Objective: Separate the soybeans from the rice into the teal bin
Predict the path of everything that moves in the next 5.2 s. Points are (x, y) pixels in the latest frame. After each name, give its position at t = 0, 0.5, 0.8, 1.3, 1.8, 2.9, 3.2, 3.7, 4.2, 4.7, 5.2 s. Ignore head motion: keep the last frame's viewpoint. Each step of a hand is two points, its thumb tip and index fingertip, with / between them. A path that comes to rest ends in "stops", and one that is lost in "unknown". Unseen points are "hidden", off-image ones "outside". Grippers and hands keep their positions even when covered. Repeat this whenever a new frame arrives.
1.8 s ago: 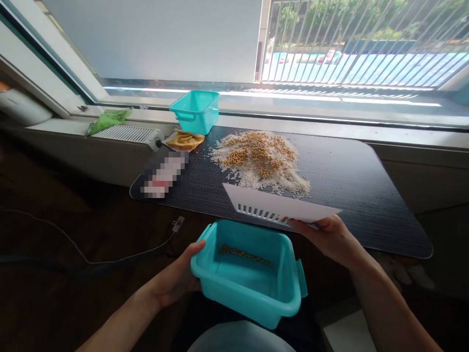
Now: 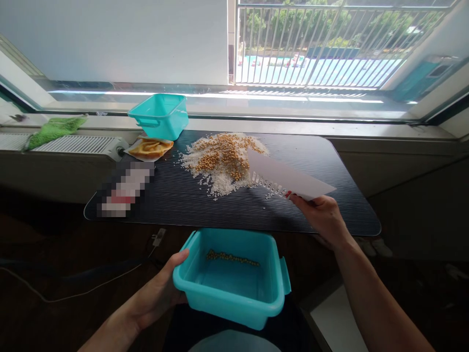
left hand: (189, 244)/(207, 251) (189, 244)/(207, 249) (191, 244)/(209, 249) (194, 247)/(209, 247) (194, 247)/(210, 251) (192, 245)/(210, 252) (187, 247)/(206, 252) (175, 248)/(196, 250) (188, 246)/(207, 251) (199, 242)/(215, 248) (202, 243)/(218, 248)
right hand: (290, 195)/(287, 193) (293, 199)/(289, 196) (291, 204)/(287, 203) (288, 203)/(285, 200) (285, 217)/(280, 211) (290, 197)/(289, 193) (241, 206)/(237, 205) (241, 201)/(239, 204) (276, 195)/(273, 200) (294, 197)/(290, 194) (290, 217)/(286, 212)

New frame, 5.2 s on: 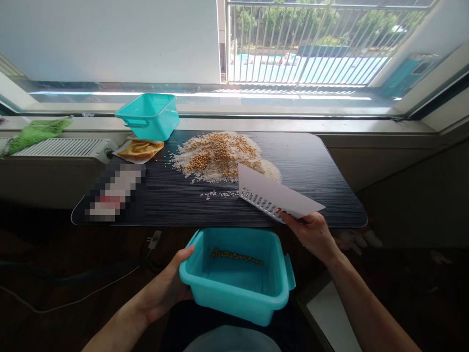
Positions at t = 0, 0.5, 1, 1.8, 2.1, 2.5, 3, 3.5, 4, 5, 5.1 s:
left hand: (194, 242)/(212, 247) (192, 243)/(209, 247) (187, 243)/(205, 247) (194, 242)/(209, 247) (194, 241)/(212, 248) (195, 241)/(212, 247) (193, 242)/(211, 246) (183, 245)/(203, 250) (184, 245)/(204, 249) (177, 247)/(200, 251) (176, 248)/(199, 251)
right hand: (281, 213)/(277, 208) (253, 208)/(248, 204) (266, 203)/(264, 202) (289, 188)/(287, 186) (286, 188)/(285, 186) (288, 196)/(286, 193) (284, 208)/(280, 203) (250, 217)/(243, 216) (281, 197)/(280, 195) (261, 223)/(253, 221) (268, 218)/(262, 215)

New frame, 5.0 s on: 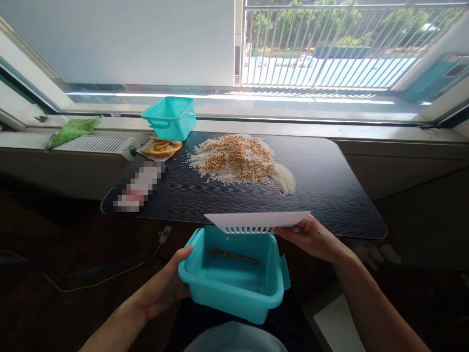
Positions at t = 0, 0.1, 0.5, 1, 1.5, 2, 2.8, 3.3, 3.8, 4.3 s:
left hand: (193, 242)/(212, 249) (192, 243)/(211, 249) (201, 243)/(217, 248) (208, 241)/(222, 247) (210, 240)/(227, 248) (210, 240)/(226, 248) (207, 239)/(223, 245) stops
right hand: (274, 227)/(266, 224) (282, 221)/(275, 218) (301, 184)/(299, 180) (294, 189)/(290, 186) (303, 201)/(297, 199) (301, 212)/(294, 208) (289, 196)/(284, 194) (291, 201)/(285, 197) (282, 215)/(276, 215) (278, 205)/(274, 203)

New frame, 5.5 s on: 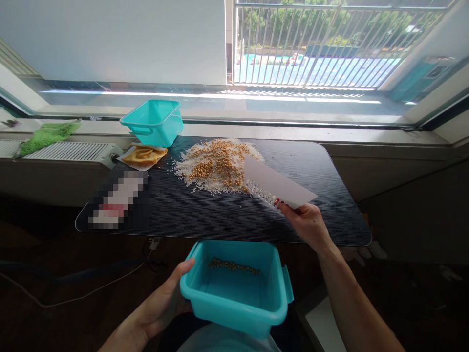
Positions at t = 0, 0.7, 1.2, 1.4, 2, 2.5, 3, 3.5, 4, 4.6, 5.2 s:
right hand: (279, 204)/(277, 201) (288, 227)/(284, 221) (279, 238)/(272, 232) (276, 244)/(269, 241) (277, 215)/(274, 212) (277, 209)/(275, 206) (276, 209)/(272, 205) (279, 210)/(276, 206) (270, 203)/(267, 200) (290, 239)/(283, 231) (255, 234)/(246, 226)

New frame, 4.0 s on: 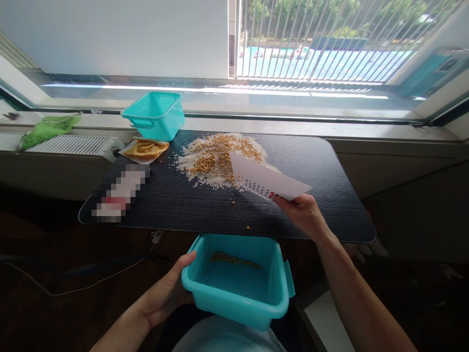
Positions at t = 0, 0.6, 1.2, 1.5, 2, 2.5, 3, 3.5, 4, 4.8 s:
right hand: (274, 198)/(271, 195) (293, 234)/(287, 226) (258, 229)/(249, 221) (251, 218)/(246, 212) (287, 200)/(285, 201) (280, 199)/(279, 200) (280, 202)/(279, 202) (281, 204)/(279, 200) (272, 204)/(269, 200) (253, 224)/(247, 216)

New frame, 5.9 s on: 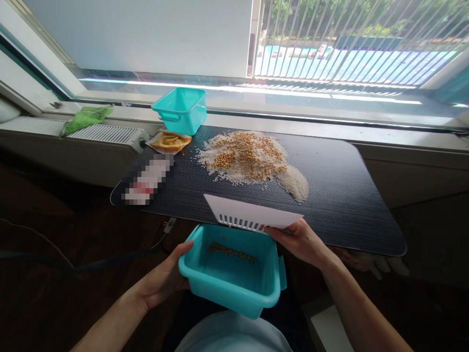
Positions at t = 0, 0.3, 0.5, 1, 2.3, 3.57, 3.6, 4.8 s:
left hand: (193, 238)/(210, 245) (193, 239)/(209, 245) (193, 238)/(209, 243) (202, 236)/(217, 246) (217, 241)/(231, 248) (189, 238)/(205, 244) (190, 238)/(206, 244) (199, 236)/(214, 243)
right hand: (266, 229)/(258, 221) (256, 231)/(247, 228) (269, 217)/(263, 211) (303, 201)/(300, 199) (318, 247)/(310, 236) (299, 199)/(296, 195) (300, 198)/(298, 195) (300, 203)/(297, 200)

